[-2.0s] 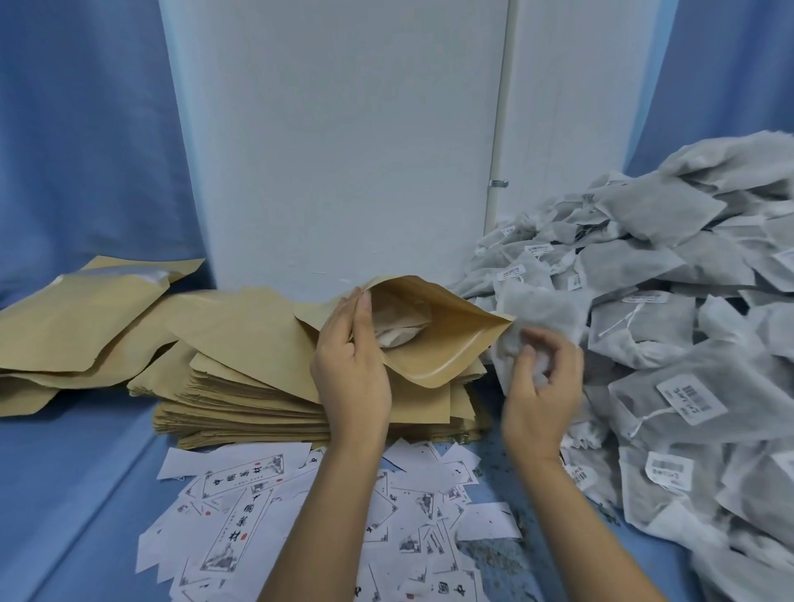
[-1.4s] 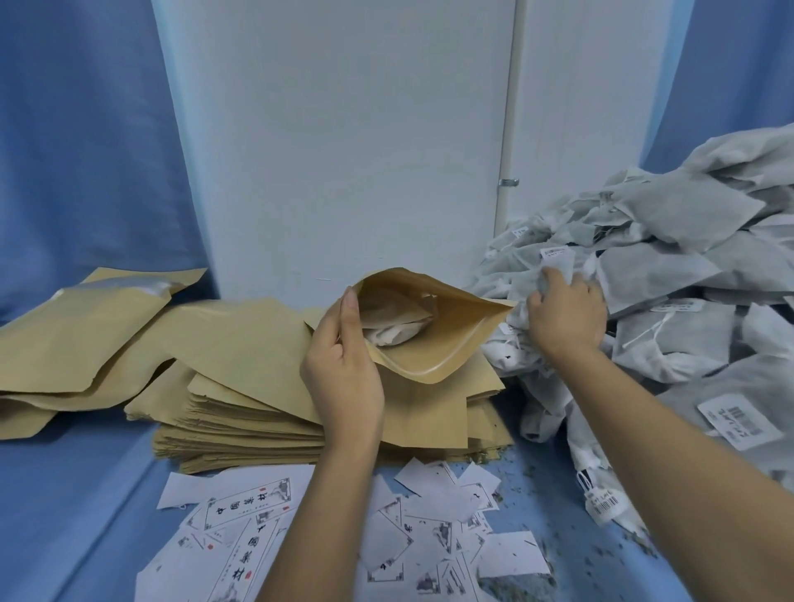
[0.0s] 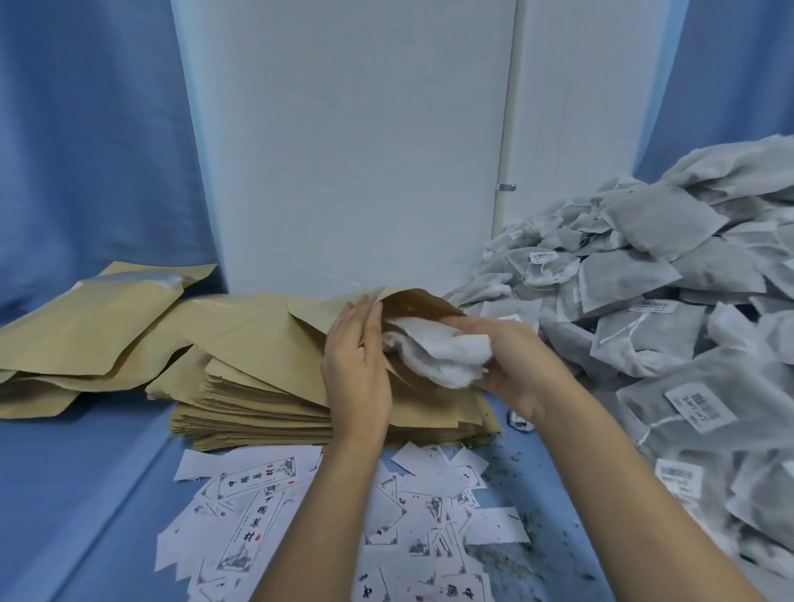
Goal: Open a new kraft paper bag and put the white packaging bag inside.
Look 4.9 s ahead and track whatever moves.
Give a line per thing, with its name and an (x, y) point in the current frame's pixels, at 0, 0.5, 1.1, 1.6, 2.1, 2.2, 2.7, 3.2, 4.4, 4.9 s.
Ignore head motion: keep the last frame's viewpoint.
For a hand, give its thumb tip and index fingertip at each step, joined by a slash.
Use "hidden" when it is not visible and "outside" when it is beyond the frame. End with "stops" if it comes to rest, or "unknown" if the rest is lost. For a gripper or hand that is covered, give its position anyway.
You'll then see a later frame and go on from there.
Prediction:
kraft paper bag: (391, 317) (391, 322) (384, 324) (379, 329) (371, 340) (373, 348) (373, 360) (366, 351) (372, 352) (377, 354)
white sachet: (440, 344) (453, 430) (403, 327) (383, 343) (379, 353) (373, 351) (367, 362) hidden (376, 356) hidden
white sachet: (437, 369) (420, 463) (459, 572) stops
white paper label: hidden hidden hidden hidden hidden hidden (380, 468) (389, 367) (373, 376) (392, 385)
left hand: (373, 310)/(374, 290) (360, 290)/(365, 282) (366, 308)/(372, 295) (359, 314)/(369, 303) (349, 342)/(341, 336) (343, 353)/(339, 341) (330, 367)/(332, 356) (332, 359)/(337, 347) (330, 357)/(328, 352) (349, 394)/(337, 408)
right hand: (450, 335)/(436, 334) (465, 418)/(434, 402) (413, 330)/(413, 311) (403, 315)/(393, 343) (367, 390)/(353, 418) (357, 449)/(347, 477) (370, 466)/(379, 451) (432, 353)/(420, 352) (319, 410)/(342, 455) (347, 377)/(339, 404)

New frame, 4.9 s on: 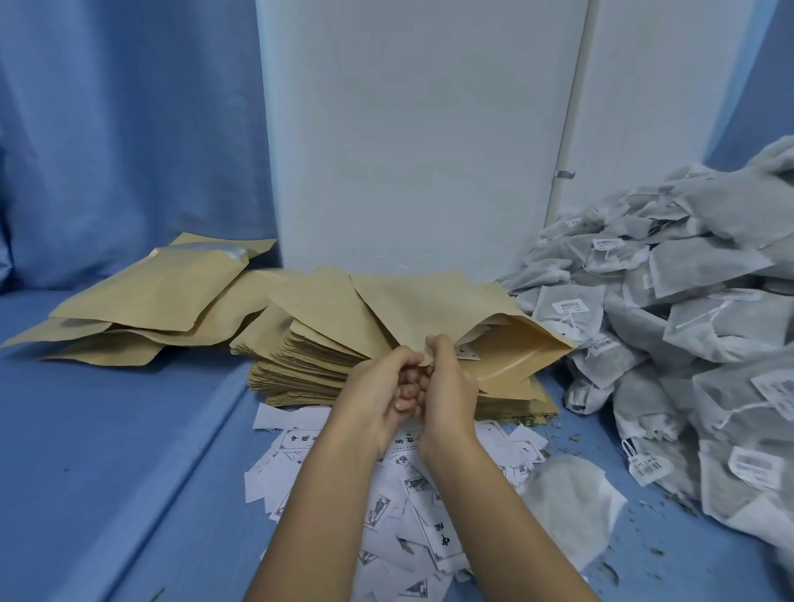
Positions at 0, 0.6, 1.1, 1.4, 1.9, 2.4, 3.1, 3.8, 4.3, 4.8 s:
kraft paper bag: (453, 323) (456, 324) (449, 322) (445, 323) (435, 322) (421, 325) (388, 324) (360, 315) stops
left hand: (422, 359)/(415, 370) (417, 357)/(408, 367) (410, 353)/(395, 363) (403, 351)/(395, 357) (395, 345)/(402, 359) (402, 347)/(407, 364) (411, 353)/(416, 372) (409, 356)/(402, 369) (413, 364)/(409, 380) (403, 354)/(397, 369)
right hand: (420, 343)/(415, 367) (429, 353)/(428, 368) (437, 352)/(446, 370) (451, 358)/(462, 371) (440, 353)/(443, 371) (426, 354)/(432, 373) (416, 359)/(428, 372) (419, 370)/(436, 380) (417, 366)/(432, 377) (420, 364)/(430, 375)

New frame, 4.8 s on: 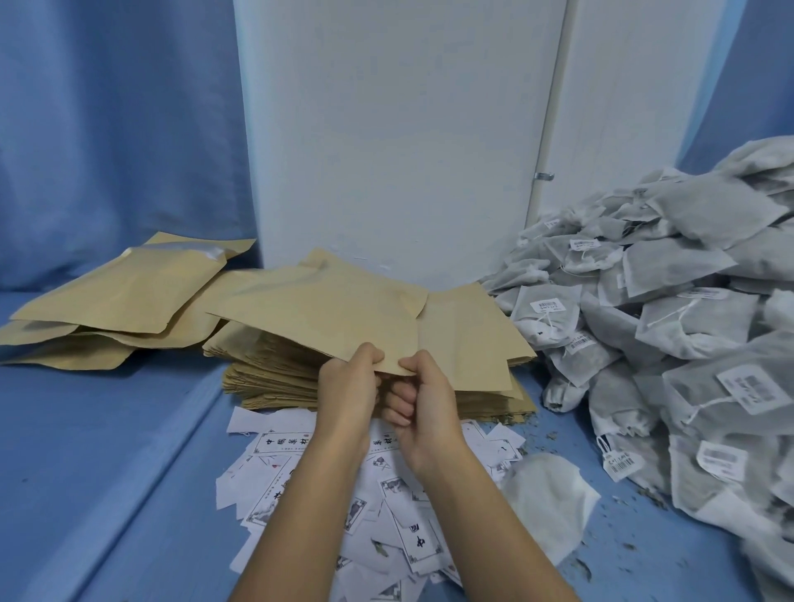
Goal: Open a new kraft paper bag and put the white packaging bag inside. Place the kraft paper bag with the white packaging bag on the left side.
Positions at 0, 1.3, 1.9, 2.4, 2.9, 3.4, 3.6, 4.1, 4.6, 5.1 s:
kraft paper bag: (329, 310) (393, 329) (360, 325) (248, 274) (63, 243) outside stops
kraft paper bag: (447, 335) (447, 335) (447, 335) (447, 335) (447, 335) (447, 335) (387, 334) (332, 308) (358, 251) (384, 317)
left hand: (380, 354)/(373, 369) (333, 344)/(340, 362) (334, 328)/(338, 322) (229, 307)/(215, 287) (133, 262)/(174, 278) (232, 309)/(243, 292) (242, 332)/(234, 329) (271, 307)/(271, 287) (370, 346)/(396, 308) (402, 360)/(413, 355)
right hand: (397, 365)/(407, 376) (444, 363)/(445, 373) (417, 360)/(415, 368) (346, 320)/(362, 303) (244, 246)/(263, 248) (283, 338)/(334, 313) (354, 378)/(351, 357) (407, 372)/(372, 333) (418, 341)/(404, 331) (417, 366)/(419, 359)

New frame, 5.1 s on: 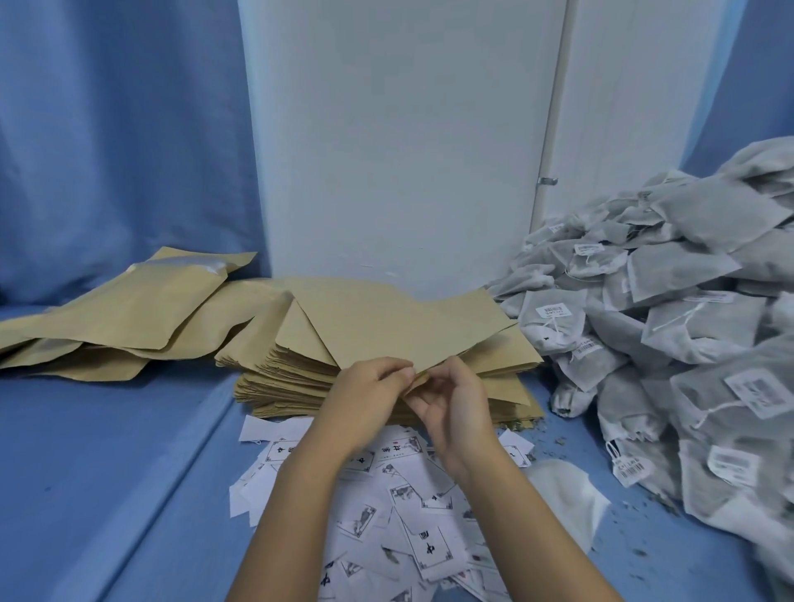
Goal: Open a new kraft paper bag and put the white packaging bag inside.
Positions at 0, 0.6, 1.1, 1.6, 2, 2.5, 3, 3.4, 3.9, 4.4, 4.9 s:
kraft paper bag: (391, 325) (399, 315) (391, 326) (433, 303) (377, 295) (380, 327) (402, 334) (399, 336) (419, 328) (456, 323) (476, 326)
white sachet with barcode tag: (552, 319) (552, 319) (552, 319) (552, 319) (552, 319) (552, 319) (552, 319) (552, 319) (552, 319) (552, 319) (584, 344)
left hand: (409, 368)/(420, 363) (412, 356)/(419, 360) (406, 367)/(417, 353) (351, 352)/(354, 307) (361, 357)/(381, 340) (355, 365)/(357, 351) (386, 332)/(365, 312) (373, 324)/(378, 296) (371, 321)/(366, 292) (394, 318)/(391, 290) (403, 319)/(410, 296)
right hand: (424, 374)/(425, 367) (412, 370)/(411, 354) (416, 377)/(416, 372) (438, 355)/(443, 350) (432, 385)/(387, 329) (447, 368)/(441, 319) (457, 347)/(460, 317) (455, 336)/(459, 317) (547, 336)/(526, 315) (558, 342)/(560, 321) (590, 356)/(598, 353)

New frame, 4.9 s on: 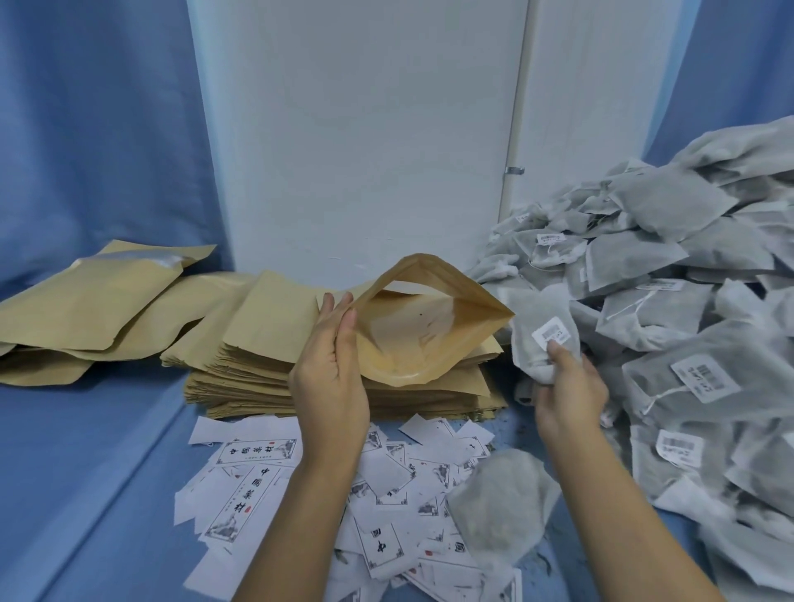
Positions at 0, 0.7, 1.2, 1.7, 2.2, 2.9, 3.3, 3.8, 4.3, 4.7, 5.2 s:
kraft paper bag: (419, 319) (425, 327) (391, 313) (378, 325) (377, 327) (388, 316) (398, 279) (401, 256) (406, 257) (403, 255) (355, 229)
white sachet: (504, 509) (504, 509) (418, 457) (397, 368) (390, 357) (384, 319) (381, 289) (384, 275) (392, 276) (390, 274) (336, 246)
white sachet with barcode tag: (543, 333) (500, 481) (473, 423) (439, 360) (385, 337) (384, 300) (384, 265) (384, 251) (388, 253) (385, 250) (333, 222)
pair of white sachets: hidden hidden hidden hidden hidden hidden (488, 274) (488, 274) (483, 269) (478, 260) (408, 293)
left hand: (351, 313)/(354, 288) (351, 320)/(350, 297) (332, 315)/(338, 288) (358, 338)/(357, 320) (358, 337)/(362, 316) (355, 313)/(363, 298) (354, 277)/(356, 265) (343, 257)/(353, 251) (348, 261)/(362, 255) (342, 258)/(356, 251) (273, 245)/(276, 236)
right hand: (548, 345)/(556, 342) (508, 483)/(486, 466) (473, 435)/(444, 413) (437, 346)/(422, 358) (425, 311)/(427, 332) (443, 307)/(421, 314) (504, 287)/(496, 298) (482, 301)/(487, 299) (480, 307)/(484, 313) (485, 295)/(481, 282) (431, 309)/(427, 323)

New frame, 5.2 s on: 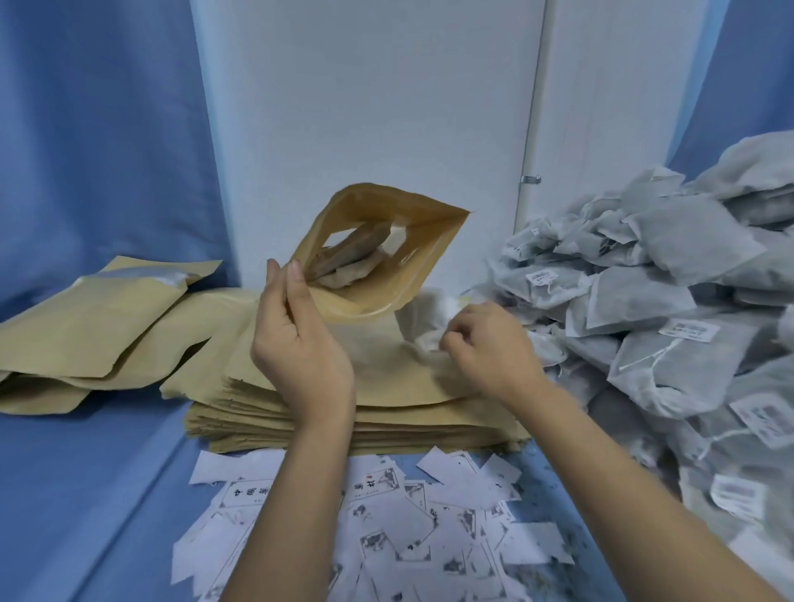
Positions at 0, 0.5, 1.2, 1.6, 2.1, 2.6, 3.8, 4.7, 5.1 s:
kraft paper bag: (372, 252) (368, 283) (386, 288) (383, 288) (383, 286) (382, 322) (421, 323) (451, 322) (444, 314)
white sachet: (351, 271) (338, 297) (353, 302) (350, 301) (355, 299) hidden hidden hidden hidden
white sachet with barcode tag: (350, 248) (342, 274) (358, 277) (355, 277) (360, 278) hidden hidden hidden hidden
pair of white sachets: (432, 323) (421, 355) (429, 369) (420, 359) (400, 367) (443, 300) (424, 340) (446, 320) (433, 318)
white sachet: (633, 298) (633, 298) (633, 298) (633, 298) (633, 298) (633, 298) (633, 298) (633, 298) (558, 363)
left hand: (283, 272)/(286, 260) (281, 294)/(287, 277) (305, 294)/(303, 278) (298, 293)/(301, 275) (309, 286)/(307, 267) (347, 304)/(356, 290) (408, 323)/(409, 311) (399, 313)/(403, 304) (384, 306)/(386, 295)
right hand: (452, 333)/(448, 348) (403, 334)/(437, 303) (420, 394)/(426, 337) (419, 381)/(426, 327) (427, 368)/(405, 350) (453, 308)/(438, 277) (438, 332)/(419, 333) (559, 364)/(553, 333) (568, 366)/(539, 348)

